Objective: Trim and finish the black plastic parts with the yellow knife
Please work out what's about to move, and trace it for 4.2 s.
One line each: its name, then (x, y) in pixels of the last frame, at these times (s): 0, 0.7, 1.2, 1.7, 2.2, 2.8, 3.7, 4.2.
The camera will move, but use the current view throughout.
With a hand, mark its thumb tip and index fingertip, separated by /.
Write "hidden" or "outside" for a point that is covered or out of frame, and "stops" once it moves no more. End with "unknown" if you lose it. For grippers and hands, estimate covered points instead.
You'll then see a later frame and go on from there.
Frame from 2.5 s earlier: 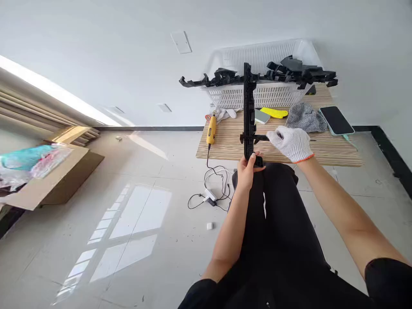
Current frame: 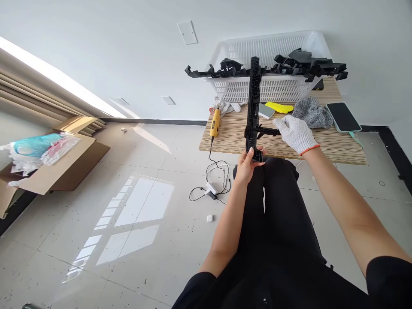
long black plastic bracket: (254, 107) (257, 107) (256, 108) (245, 108) (250, 107) (254, 107) stops
black caliper: (269, 131) (271, 130) (271, 133) (261, 136) (266, 132) stops
right hand: (273, 120)/(278, 129) (280, 119)/(284, 124) (281, 122)/(283, 129) (274, 128)/(272, 131) (278, 125)/(276, 127) (275, 121)/(283, 129) (278, 121)/(279, 128) (279, 122)/(278, 127)

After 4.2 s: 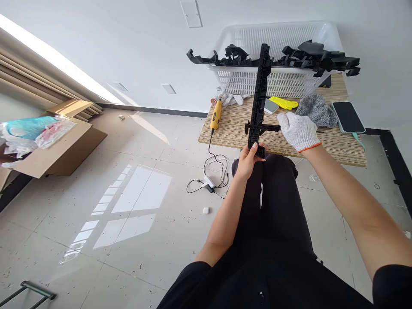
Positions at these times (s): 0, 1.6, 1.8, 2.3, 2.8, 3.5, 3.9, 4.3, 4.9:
long black plastic bracket: (259, 100) (259, 96) (260, 97) (261, 96) (262, 99) (268, 110) (275, 116) (265, 114) (266, 111)
black caliper: (270, 128) (269, 135) (270, 135) (271, 134) (269, 135) (269, 137) (272, 140) (274, 137) (277, 137)
left hand: (258, 141)/(262, 144) (269, 149)/(263, 145) (269, 149)/(264, 145) (270, 149)/(264, 146) (270, 150)/(264, 146) (272, 159)/(263, 154) (271, 166)/(263, 159) (272, 163)/(266, 158) (282, 168)/(271, 156)
right hand: (283, 117)/(281, 122) (277, 127)/(276, 134) (278, 124)/(282, 136) (277, 124)/(284, 136) (274, 129)/(284, 138) (278, 127)/(275, 135) (280, 126)/(279, 138) (281, 124)/(282, 138) (285, 121)/(286, 135)

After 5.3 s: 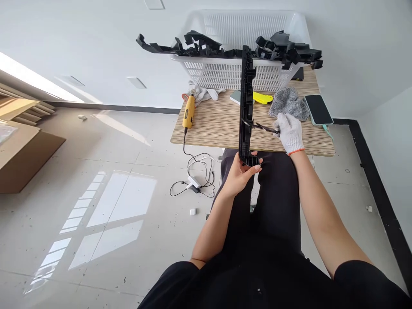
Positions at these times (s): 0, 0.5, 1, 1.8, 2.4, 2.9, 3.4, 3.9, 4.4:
long black plastic bracket: (247, 106) (239, 107) (226, 106) (244, 102) (242, 107) (244, 101) (247, 100) (248, 99) (241, 103)
black caliper: (266, 128) (262, 127) (255, 130) (262, 129) (258, 129) (266, 121) (261, 131) (263, 129) (274, 118)
left hand: (261, 164)/(252, 153) (259, 160)/(250, 154) (256, 154)/(245, 149) (263, 154)/(255, 152) (260, 150)/(252, 149) (260, 146)/(251, 144) (261, 149)/(257, 146) (264, 152)/(256, 141) (260, 152)/(253, 148)
right hand: (277, 111)/(275, 126) (273, 114)/(273, 127) (260, 120)/(267, 129) (275, 111)/(277, 126) (266, 119)/(267, 127) (273, 120)/(272, 132) (270, 123)/(270, 110) (272, 121)/(278, 128) (292, 117)/(294, 117)

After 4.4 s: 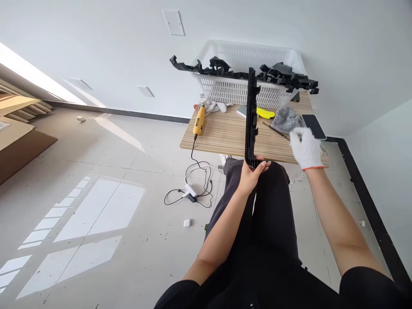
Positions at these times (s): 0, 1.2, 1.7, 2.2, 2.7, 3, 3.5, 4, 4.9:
long black plastic bracket: (251, 117) (254, 117) (254, 100) (262, 73) (260, 90) (259, 90) (253, 89) (252, 87) (247, 91)
black caliper: (277, 131) (265, 127) stops
yellow utility knife: (265, 112) (266, 110) (279, 127) (288, 123) (271, 133) (268, 134) (267, 134) (268, 134) (261, 137)
left hand: (266, 160)/(258, 157) (265, 161)/(256, 157) (270, 144)/(254, 137) (259, 105)/(255, 110) (235, 115)/(245, 116) (236, 116)/(242, 114) (242, 115)/(239, 111) (237, 122)/(238, 115) (232, 121)/(242, 120)
right hand: (293, 132)/(294, 133) (269, 118)/(271, 110) (274, 137)/(279, 128) (277, 143)/(275, 135) (270, 149)/(266, 144) (268, 149)/(264, 146) (265, 149)/(264, 145) (264, 147)/(266, 144) (260, 148)/(262, 144)

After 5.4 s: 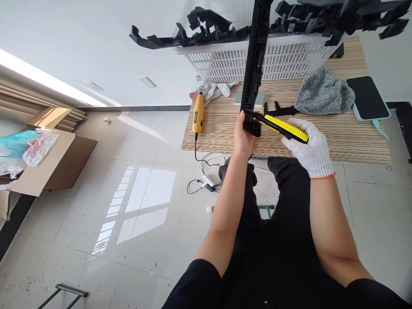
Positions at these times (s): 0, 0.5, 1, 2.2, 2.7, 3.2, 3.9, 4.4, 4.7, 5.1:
long black plastic bracket: (256, 60) (255, 59) (254, 61) (248, 58) (258, 60) (252, 57) (252, 50) (244, 49) (241, 48) (242, 45)
yellow utility knife: (283, 128) (285, 129) (280, 128) (276, 129) (280, 130) (279, 131) (276, 132) (274, 132) (276, 130) (277, 128)
left hand: (240, 112)/(250, 109) (238, 111)/(249, 106) (236, 111)/(249, 107) (234, 112)/(248, 104) (241, 112)/(252, 103) (247, 116)/(247, 103) (234, 111)/(243, 107) (229, 115)/(240, 106) stops
right hand: (283, 140)/(286, 122) (284, 139)/(286, 129) (279, 136)/(282, 126) (275, 137)/(279, 131) (278, 141)/(280, 128) unknown

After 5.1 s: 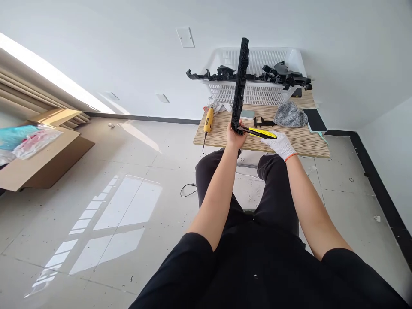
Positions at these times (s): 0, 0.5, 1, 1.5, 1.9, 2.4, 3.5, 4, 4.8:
yellow utility knife: (261, 133) (262, 132) (261, 131) (263, 131) (270, 125) (271, 134) hidden (270, 134) (270, 133)
left hand: (230, 123)/(237, 117) (230, 124)/(237, 118) (227, 124)/(237, 119) (234, 121)/(242, 119) (257, 129)/(251, 121) (248, 125)/(245, 121) (236, 118)/(244, 120) (237, 118)/(244, 119) (240, 120)/(245, 121)
right hand: (259, 141)/(262, 138) (257, 139)/(265, 139) (258, 140)/(263, 139) (261, 139)/(265, 138) (268, 134)/(272, 133) (269, 142)/(271, 137) unknown

